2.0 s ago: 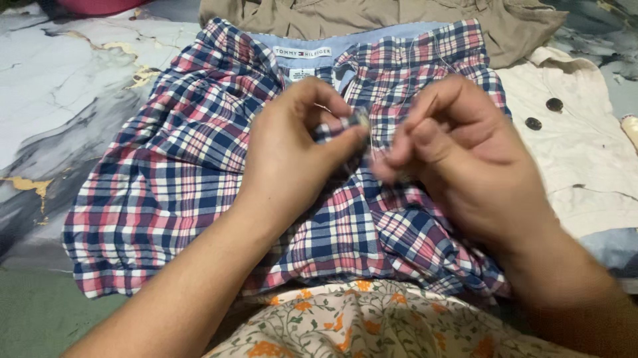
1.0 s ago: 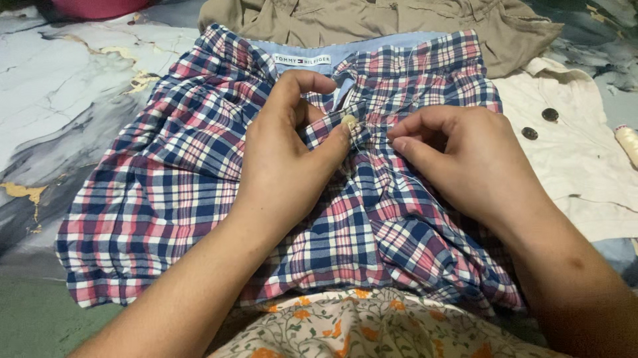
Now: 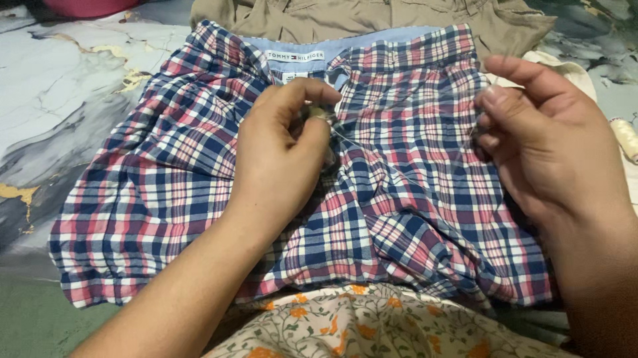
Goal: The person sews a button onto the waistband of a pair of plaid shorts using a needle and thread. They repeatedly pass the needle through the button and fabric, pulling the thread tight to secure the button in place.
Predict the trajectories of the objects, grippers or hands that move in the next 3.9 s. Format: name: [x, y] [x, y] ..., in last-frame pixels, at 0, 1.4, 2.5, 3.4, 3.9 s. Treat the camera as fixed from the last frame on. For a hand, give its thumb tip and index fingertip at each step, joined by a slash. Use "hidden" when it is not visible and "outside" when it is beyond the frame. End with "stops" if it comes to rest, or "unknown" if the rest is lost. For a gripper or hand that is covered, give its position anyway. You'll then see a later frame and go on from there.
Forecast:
cream button: [319, 115] hidden [315, 118] [315, 121] [303, 107]
sewing needle with white thread: [484, 80] [596, 49] [473, 111] [443, 158] [425, 146]
left hand: [320, 121]/[336, 99] [316, 124]/[328, 122] [313, 121]/[322, 104] [315, 123]/[319, 109] [300, 111]/[307, 96]
right hand: [492, 90]/[487, 64] [576, 75]/[570, 72] [485, 123]/[489, 104] [445, 172]/[453, 174] [429, 157]/[440, 155]

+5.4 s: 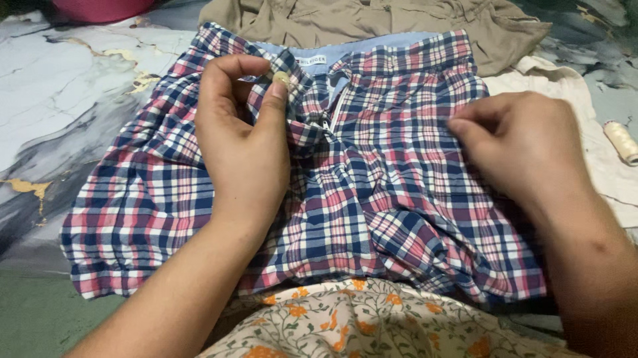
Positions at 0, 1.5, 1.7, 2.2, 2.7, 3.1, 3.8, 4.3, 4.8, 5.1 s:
cream button: [281, 79] [311, 98] [302, 86] [306, 87] [336, 96] [340, 104] [330, 100] [339, 105] [337, 114] [338, 112]
sewing needle with white thread: [449, 119] [443, 113] [447, 103] [438, 129] [365, 122] [389, 129] [374, 90] [364, 95] [396, 103] [412, 99]
left hand: [283, 83]/[265, 75] [311, 97]/[285, 80] [297, 93]/[276, 81] [303, 91]/[281, 78] [332, 106]/[315, 95] [339, 107]/[320, 99] [329, 105]/[310, 93] [336, 111]/[336, 92] [332, 114]/[336, 100] [338, 119]/[336, 94]
right hand: [457, 129]/[464, 124] [459, 124]/[497, 184] [456, 106]/[493, 163] [444, 143]/[459, 131] [380, 133]/[367, 155] [409, 136]/[418, 157] [384, 106]/[376, 83] [372, 90]/[363, 102] [428, 104]/[428, 132] [410, 113]/[408, 88]

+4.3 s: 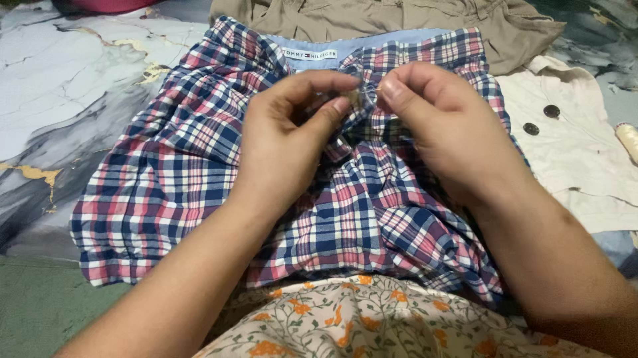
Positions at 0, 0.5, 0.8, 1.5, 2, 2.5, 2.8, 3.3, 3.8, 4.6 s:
cream button: [352, 98] [349, 108] [350, 106] [371, 114] [344, 98] [340, 95] [344, 100] [351, 98] [359, 97] [362, 95]
sewing needle with white thread: [377, 89] [412, 97] [426, 94] [376, 116] [391, 169] [493, 131] [464, 186] [459, 109] [372, 123] [371, 118]
left hand: [348, 105]/[349, 86] [344, 108]/[349, 94] [350, 113]/[348, 87] [367, 119]/[351, 93] [344, 101]/[323, 92] [338, 101]/[318, 92] [346, 103]/[323, 94] [349, 107]/[335, 94] [355, 107]/[345, 93] [356, 108]/[346, 95]
right hand: [386, 84]/[376, 96] [445, 98]/[443, 127] [424, 109]/[422, 83] [386, 117]/[380, 124] [395, 177]/[396, 172] [509, 140]/[506, 132] [478, 193]/[477, 185] [477, 118]/[483, 107] [383, 134]/[385, 119] [385, 137]/[386, 123]

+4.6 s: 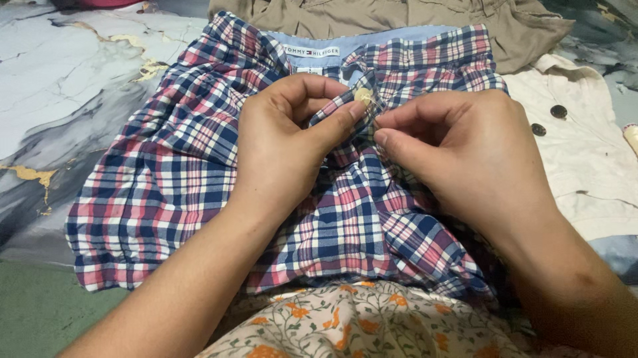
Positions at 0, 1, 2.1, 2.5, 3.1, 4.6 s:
cream button: [364, 96] [365, 99] [365, 102] [362, 107] [358, 114] [325, 77]
sewing needle with white thread: [373, 120] [374, 121] [371, 116] [373, 93] [401, 95] [329, 121]
left hand: [357, 110]/[347, 96] [356, 110]/[347, 102] [351, 107]/[351, 108] [356, 116]/[356, 109] [350, 114]/[346, 106] [318, 83]/[308, 85]
right hand: [387, 140]/[387, 125] [383, 135]/[383, 125] [380, 128]/[381, 113] [373, 101]/[393, 81] [414, 97]/[407, 103] [336, 130]/[336, 123]

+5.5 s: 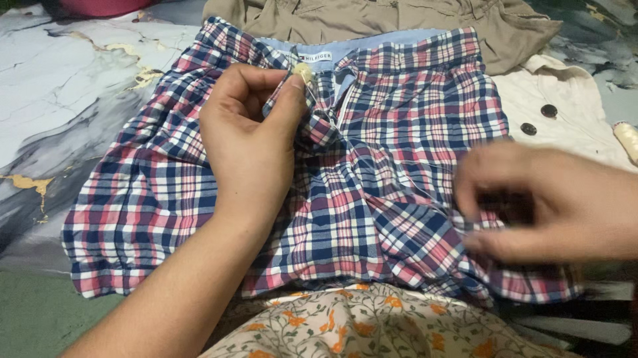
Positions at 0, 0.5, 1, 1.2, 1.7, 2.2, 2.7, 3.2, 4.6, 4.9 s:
plaid shorts: [307, 173] [310, 174] [309, 174] [311, 174] [309, 174] [305, 177] [306, 175] [307, 174] [300, 184] [301, 184]
cream button: [302, 73] [320, 80] [317, 81] [316, 79] [320, 90] [350, 118] [358, 119] [355, 115] hidden hidden
sewing needle with white thread: [462, 229] [326, 110] [316, 128] [321, 132] [326, 143] [469, 80] [473, 82] [458, 73] [395, 131] [398, 127]
left hand: [297, 80]/[288, 85] [313, 88]/[303, 91] [312, 90]/[301, 93] [311, 88]/[302, 90] [313, 94]/[304, 95] [332, 116]/[332, 106] [341, 118]/[346, 103] [345, 122]/[351, 106] [341, 139]/[336, 154] [352, 140]/[346, 128]
right hand: [467, 239]/[475, 213] [334, 124]/[340, 121] [322, 164]/[316, 172] [341, 172]/[339, 188] [336, 206]/[342, 224] [526, 29]/[530, 48] [527, 37]/[528, 50] [442, 75]/[478, 29] [396, 140]/[394, 126] [409, 139]/[404, 127]

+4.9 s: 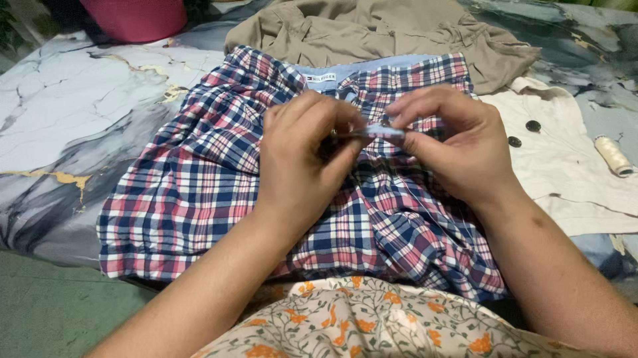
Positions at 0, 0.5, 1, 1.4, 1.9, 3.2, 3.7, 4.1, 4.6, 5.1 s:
cream button: hidden [371, 126] [373, 128] [379, 127] hidden [361, 124] [358, 129] [356, 132] [354, 136] [365, 135]
sewing needle with white thread: [399, 131] [394, 115] [392, 121] [384, 123] [377, 127] [464, 160] [486, 145] [481, 187] [465, 128] [382, 148]
left hand: [359, 140]/[354, 129] [367, 138]/[364, 107] [367, 142]/[365, 114] [367, 145]/[368, 108] [372, 146]/[366, 103] [360, 134]/[357, 117] [366, 137]/[364, 127] [361, 136]/[351, 126] [347, 130]/[337, 118] [358, 128]/[341, 119]
right hand: [408, 143]/[404, 131] [397, 125]/[405, 108] [396, 130]/[400, 117] [393, 133]/[386, 121] [387, 133]/[382, 131] [482, 171]/[477, 163] [499, 154]/[500, 146] [497, 193]/[496, 188] [479, 135]/[483, 133] [397, 156]/[392, 142]

